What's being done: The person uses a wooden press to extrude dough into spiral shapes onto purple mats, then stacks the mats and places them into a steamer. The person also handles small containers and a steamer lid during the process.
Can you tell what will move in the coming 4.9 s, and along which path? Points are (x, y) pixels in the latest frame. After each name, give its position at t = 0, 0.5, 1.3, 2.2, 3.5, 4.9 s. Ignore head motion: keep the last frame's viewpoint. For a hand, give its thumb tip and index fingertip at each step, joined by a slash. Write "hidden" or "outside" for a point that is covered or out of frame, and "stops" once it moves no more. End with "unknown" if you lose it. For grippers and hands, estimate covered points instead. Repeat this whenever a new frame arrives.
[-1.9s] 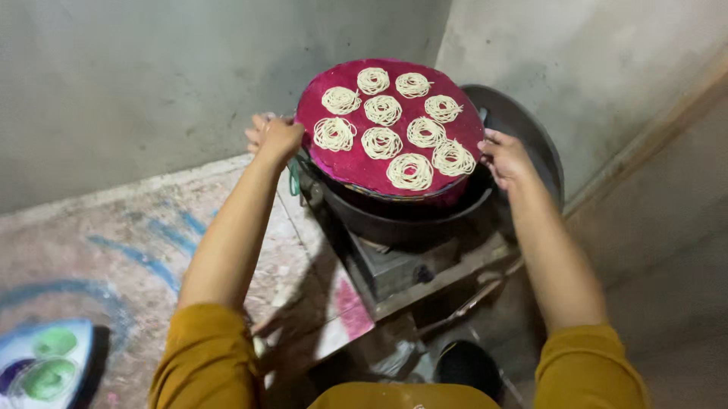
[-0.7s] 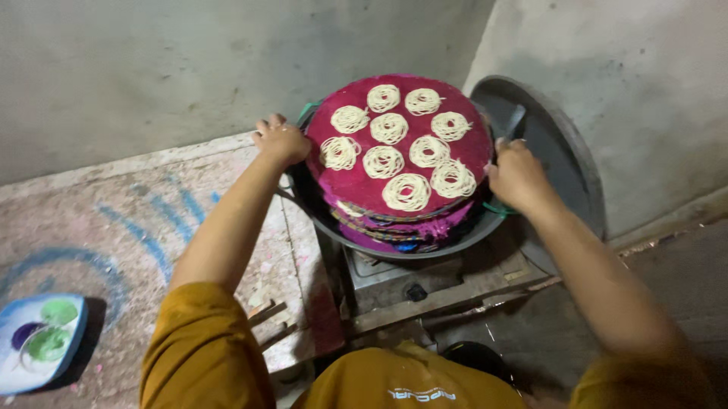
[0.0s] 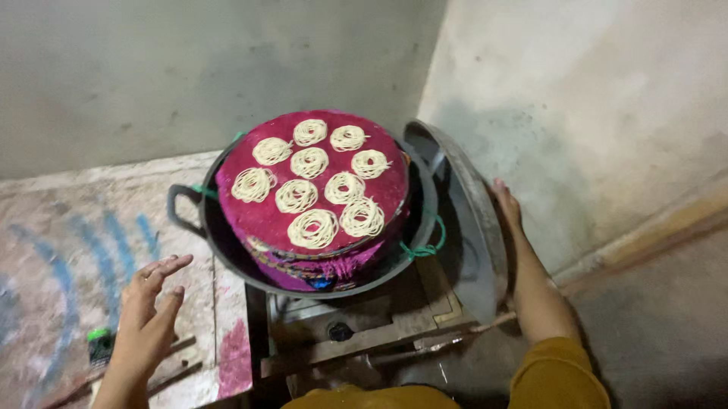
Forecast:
metal steamer lid: (466, 216) (468, 173) (328, 196) (319, 200) hidden hidden
left hand: (181, 288)/(187, 257) (212, 305)/(210, 270) (268, 273)/(244, 239) (258, 254)/(241, 225) outside outside
right hand: (500, 172)/(488, 176) (564, 117)/(556, 142) (317, 117)/(347, 124) (317, 116)/(345, 128) outside/(140, 405) outside

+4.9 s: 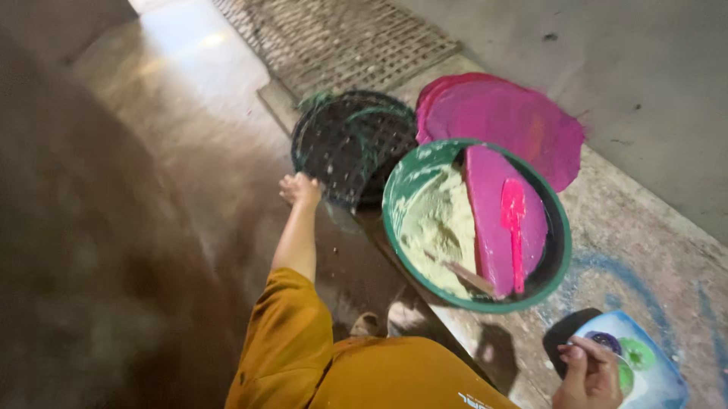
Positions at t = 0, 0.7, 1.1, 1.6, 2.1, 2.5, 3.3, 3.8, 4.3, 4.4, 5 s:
brownish round woven tray: (355, 142) (333, 68) (386, 82) (386, 82) (386, 82) (386, 82) (386, 82) (386, 82) (386, 82) hidden hidden
black round woven tray: hidden (356, 157) (346, 150) (330, 145) (473, 180) (695, 393) outside stops
blue square dish with nozzles: (631, 361) (631, 361) (631, 361) (613, 380) outside hidden hidden hidden hidden hidden hidden
round purple mat with orange stain: (506, 125) (506, 125) (506, 125) (506, 125) (506, 125) (506, 125) (506, 125) (502, 132) (626, 144) (714, 184) outside
left hand: (317, 174)/(299, 172) (306, 82)/(296, 77) (312, 131)/(291, 118) (311, 141)/(306, 142) (366, 192)/(361, 183) (571, 313)/(574, 304) (566, 343)/(576, 319) (537, 193)/(533, 174) (641, 174)/(669, 160) (679, 238)/(720, 228) outside
right hand: (579, 346)/(578, 343) (561, 310)/(560, 309) (566, 343)/(566, 337) outside outside outside outside outside outside outside outside

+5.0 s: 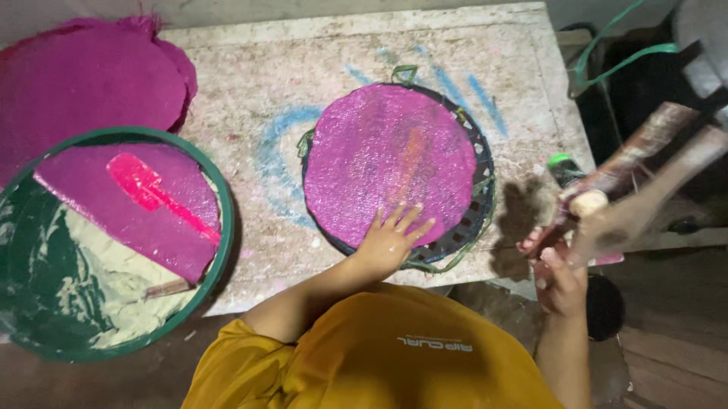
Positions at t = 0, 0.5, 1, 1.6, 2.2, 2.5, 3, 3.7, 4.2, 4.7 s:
wooden dough press: (609, 193) (428, 174) (367, 178) (363, 180) (380, 163) (413, 150) (450, 150) (475, 152) (372, 195) (362, 185)
small piece of extruded dough: hidden hidden hidden (348, 214) (348, 214) (348, 214) (361, 220) (219, 222) (148, 239) (148, 239)
left hand: (410, 249)/(432, 219) (335, 144)/(367, 126) (267, 126)/(286, 133) (261, 130)/(283, 139) (329, 152)/(347, 157) (333, 221)/(338, 184) (370, 237)/(366, 195) (201, 217)/(206, 201) (253, 152)/(297, 136) (269, 150)/(290, 158)
right hand: (547, 252)/(552, 223) (469, 215)/(437, 207) (407, 194)/(423, 234) (395, 194)/(418, 234) (415, 180)/(426, 210) (439, 178)/(438, 201) (477, 183)/(446, 184) (510, 192)/(462, 195) (419, 191)/(417, 229) (392, 186)/(416, 214)

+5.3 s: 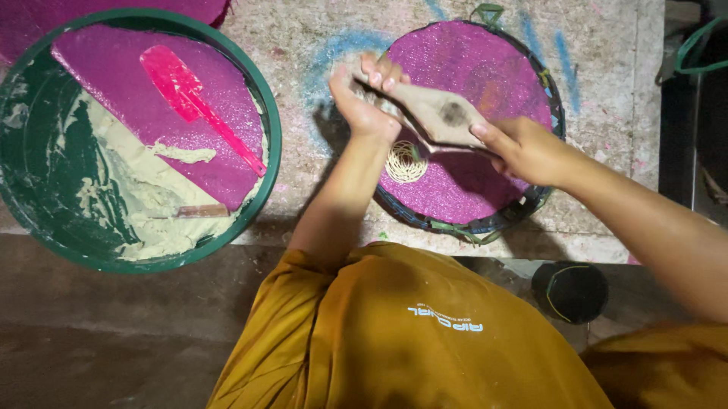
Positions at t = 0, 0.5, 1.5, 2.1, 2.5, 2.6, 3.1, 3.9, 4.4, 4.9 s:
wooden dough press: (439, 117) (436, 106) (422, 77) (427, 49) (433, 41) (444, 34) (352, 140) (101, 223) (18, 167) (16, 162)
small piece of extruded dough: (184, 153) (184, 153) (184, 153) (184, 153) (184, 153) (184, 153) hidden hidden (159, 141) (181, 140)
left hand: (340, 60)/(366, 72) (371, 99)/(395, 109) (312, 21)/(339, 41) outside/(349, 7) (372, 50)/(386, 57) (384, 72)/(378, 52) (404, 171)/(418, 135) (110, 273)/(118, 256) (64, 204)/(65, 194) (57, 193)/(66, 188)
right hand: (477, 128)/(489, 158) (474, 127)/(473, 141) (456, 77)/(470, 105) (467, 58)/(479, 84) (474, 55)/(484, 83) (481, 52)/(488, 81) (477, 196)/(503, 129) (170, 118)/(167, 96) (182, 152)/(168, 126) (199, 145)/(191, 128)

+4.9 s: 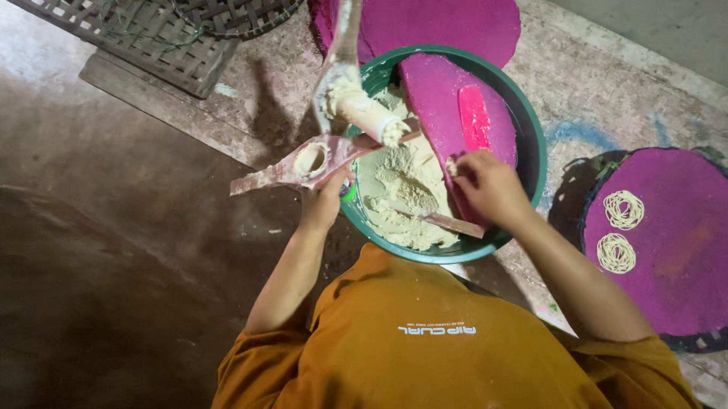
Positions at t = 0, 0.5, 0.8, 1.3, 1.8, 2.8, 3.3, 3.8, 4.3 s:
wooden dough press: (332, 134) (357, 115) (352, 117) (349, 117) (350, 116) (393, 166) (367, 129) (371, 141) (369, 117)
wooden-handled knife: (450, 224) (430, 205) (426, 208) (405, 146) (398, 180) (425, 189) (411, 155) (415, 153) (436, 120)
left hand: (344, 168)/(348, 167) (369, 145)/(367, 135) (367, 145)/(365, 132) (367, 144)/(364, 130) (366, 144)/(364, 133) (397, 192)/(399, 166) (383, 148)/(380, 113) (394, 152)/(391, 101) (384, 128)/(380, 85)
right hand: (463, 176)/(465, 161) (443, 196)/(440, 185) (442, 217)/(437, 195) (432, 153)/(432, 147) (423, 192)/(414, 180) (461, 211)/(448, 191) (464, 165)/(457, 152) (487, 172)/(471, 153) (518, 132)/(509, 126)

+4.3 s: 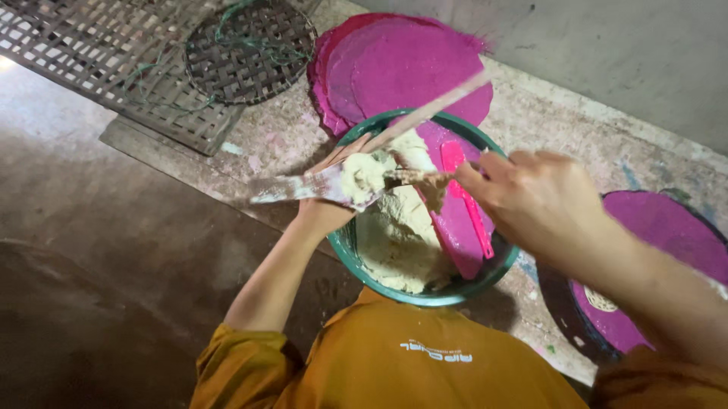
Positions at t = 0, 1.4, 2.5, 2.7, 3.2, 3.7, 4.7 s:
wooden dough press: (362, 173) (313, 103) (657, 333) (676, 332) (615, 317) (578, 315) (583, 297)
wooden-handled knife: (419, 177) (427, 225) (412, 246) stops
left hand: (375, 182)/(370, 146) (332, 142)/(326, 131) (603, 346)/(610, 327) (628, 339)/(626, 321) (608, 352)/(615, 315) (577, 346)/(586, 323) (578, 328)/(587, 295)
right hand: (490, 186)/(482, 181) (432, 236)/(421, 216) outside outside outside (695, 345)/(675, 332) outside/(712, 373)

